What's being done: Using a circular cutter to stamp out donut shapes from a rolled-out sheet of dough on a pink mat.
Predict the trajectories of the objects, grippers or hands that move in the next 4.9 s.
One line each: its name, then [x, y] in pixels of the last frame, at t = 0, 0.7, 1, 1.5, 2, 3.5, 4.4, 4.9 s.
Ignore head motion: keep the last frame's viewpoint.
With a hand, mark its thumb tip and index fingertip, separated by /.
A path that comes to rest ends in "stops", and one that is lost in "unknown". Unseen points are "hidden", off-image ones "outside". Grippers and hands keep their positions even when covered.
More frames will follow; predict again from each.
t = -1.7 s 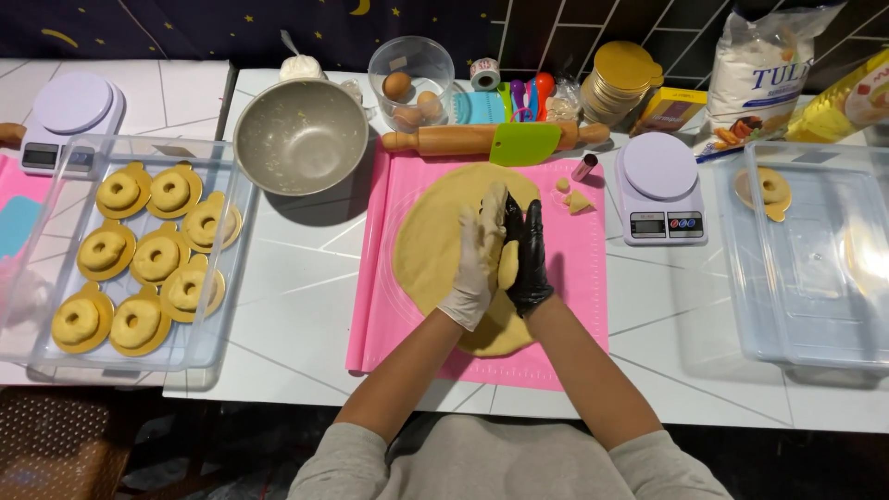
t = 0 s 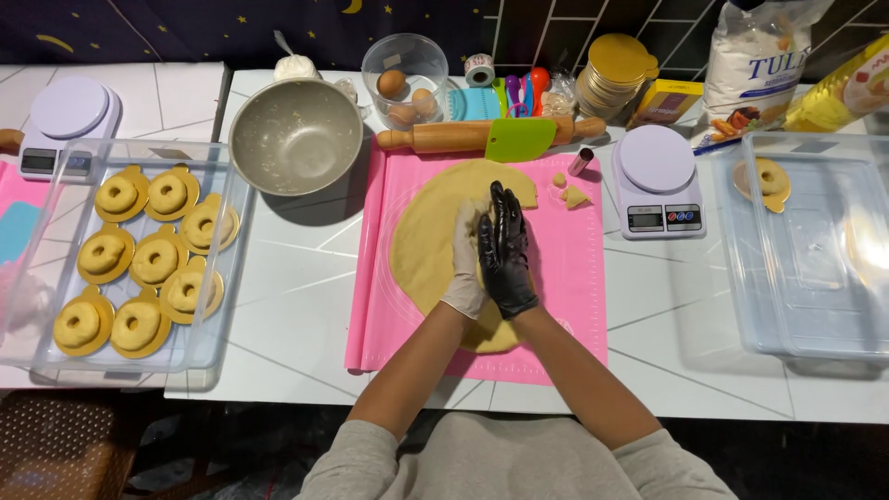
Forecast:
small round piece of dough: hidden hidden [475, 252] [488, 259] [522, 255] [469, 255] [479, 255] [507, 248]
left hand: [440, 194]/[478, 178] [445, 200]/[495, 180] [431, 190]/[485, 168] [439, 202]/[475, 175] [438, 206]/[455, 189] [443, 202]/[489, 187] [443, 207]/[475, 193] [450, 187]/[471, 183]
right hand: [487, 221]/[493, 194] [486, 210]/[488, 186] [502, 210]/[491, 180] [519, 196]/[488, 170] [549, 194]/[495, 178] [493, 207]/[481, 180] [494, 208]/[493, 178] [483, 224]/[474, 190]

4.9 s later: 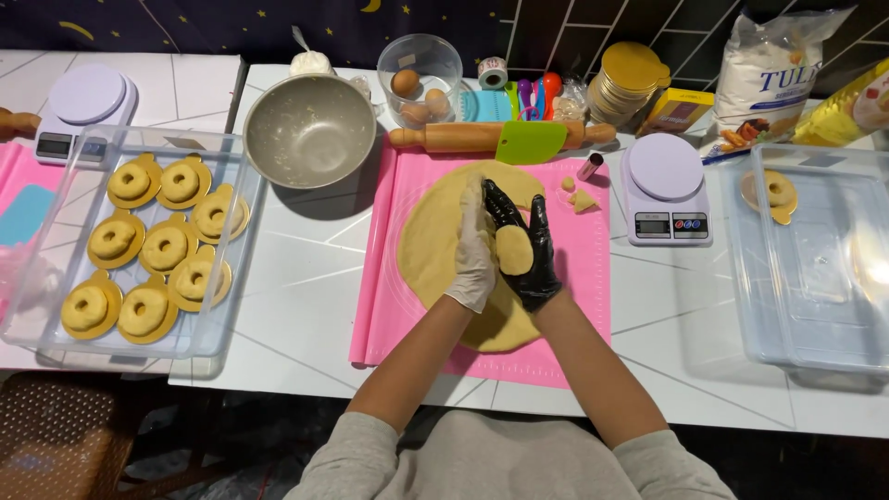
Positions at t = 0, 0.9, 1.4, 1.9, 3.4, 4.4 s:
small round piece of dough: [514, 250] [492, 271] [492, 265] [508, 251] [502, 209] [506, 221]
left hand: [460, 187]/[481, 184] [482, 219]/[494, 192] [461, 204]/[503, 195] [470, 180]/[512, 184] [494, 204]/[493, 199] [501, 210]/[497, 203]
right hand: [490, 226]/[483, 191] [507, 212]/[514, 178] [500, 220]/[506, 191] [531, 228]/[523, 229] [518, 209]/[526, 198] [523, 208]/[524, 201]

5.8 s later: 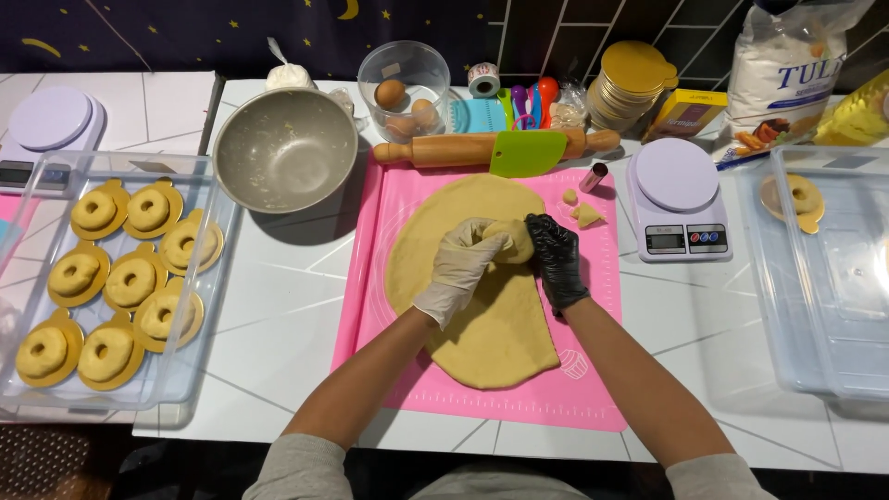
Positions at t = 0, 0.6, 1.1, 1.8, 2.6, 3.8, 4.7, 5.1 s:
left hand: [503, 234]/[495, 227] [503, 231]/[493, 223] [508, 230]/[497, 220] [494, 222]/[489, 217] [504, 230]/[491, 211] [494, 221]/[485, 209] [510, 238]/[490, 207] [510, 234]/[495, 210]
right hand: [525, 216]/[522, 220] [517, 226]/[520, 219] [520, 215]/[519, 211] [520, 222]/[521, 219] [516, 218]/[518, 214] [511, 223]/[517, 213] [507, 233]/[518, 216] [504, 233]/[512, 220]

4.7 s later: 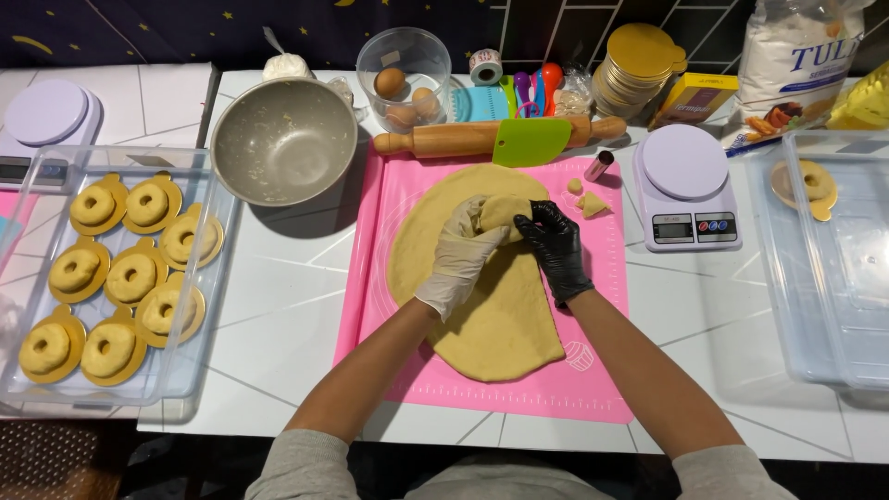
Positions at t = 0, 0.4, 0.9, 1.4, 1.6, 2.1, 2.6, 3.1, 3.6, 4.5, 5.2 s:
small round piece of dough: [504, 218] [506, 221] [510, 230] [510, 232] [511, 233] [512, 235] [512, 236] [506, 221] stops
left hand: [513, 227]/[492, 195] [514, 223]/[498, 198] [508, 217]/[501, 208] [507, 218]/[499, 207] [501, 215]/[496, 211] [511, 219]/[506, 211] [507, 216]/[504, 210] [494, 209]/[491, 205] [491, 205]/[485, 201] [503, 208]/[493, 197] [496, 208]/[484, 198]
right hand: [510, 221]/[522, 204] [507, 221]/[515, 208] [516, 210]/[521, 198] [521, 213]/[521, 214] stops

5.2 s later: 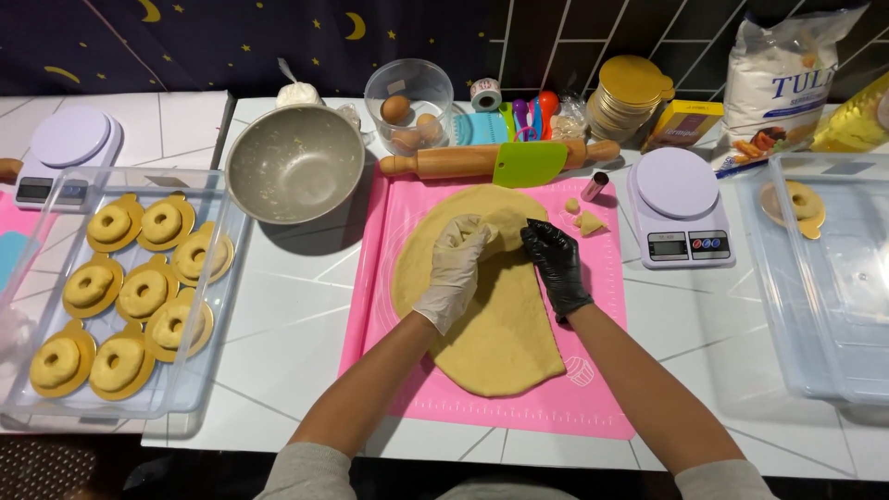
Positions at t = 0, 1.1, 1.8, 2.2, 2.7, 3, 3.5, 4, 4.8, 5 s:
small round piece of dough: [506, 232] [512, 252] [514, 245] [516, 240] [511, 244] [509, 243] [511, 251] [512, 249] [511, 248] [515, 242]
left hand: [496, 226]/[484, 217] [513, 237]/[501, 223] [519, 244]/[510, 227] [503, 229]/[496, 219] [498, 230]/[492, 224] [495, 227]/[489, 220] [504, 231]/[498, 227] [502, 235]/[494, 225] [512, 240]/[499, 222] [519, 248]/[509, 228]
right hand: [522, 232]/[527, 222] [515, 227]/[518, 217] [520, 223]/[525, 219] [536, 221]/[539, 222] [528, 228]/[529, 222] [521, 231]/[525, 226] [522, 231]/[524, 234] [525, 224]/[526, 219] [506, 230]/[513, 219] [523, 223]/[527, 215]

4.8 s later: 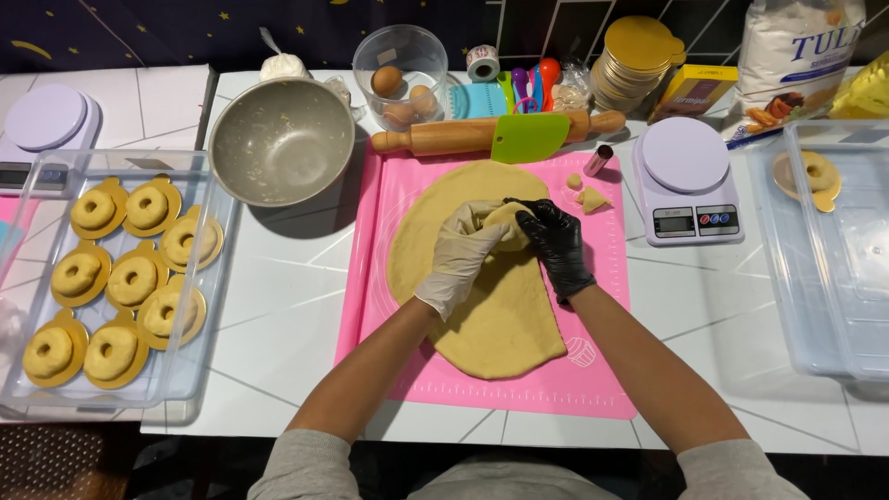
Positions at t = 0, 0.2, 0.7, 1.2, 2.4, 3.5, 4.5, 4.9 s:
right hand: [505, 208]/[512, 196] [522, 200]/[527, 192] [511, 211]/[517, 198] [518, 207]/[524, 199] [523, 199]/[526, 196] [524, 208]/[527, 206] [514, 211]/[520, 203] [520, 200]/[525, 201]

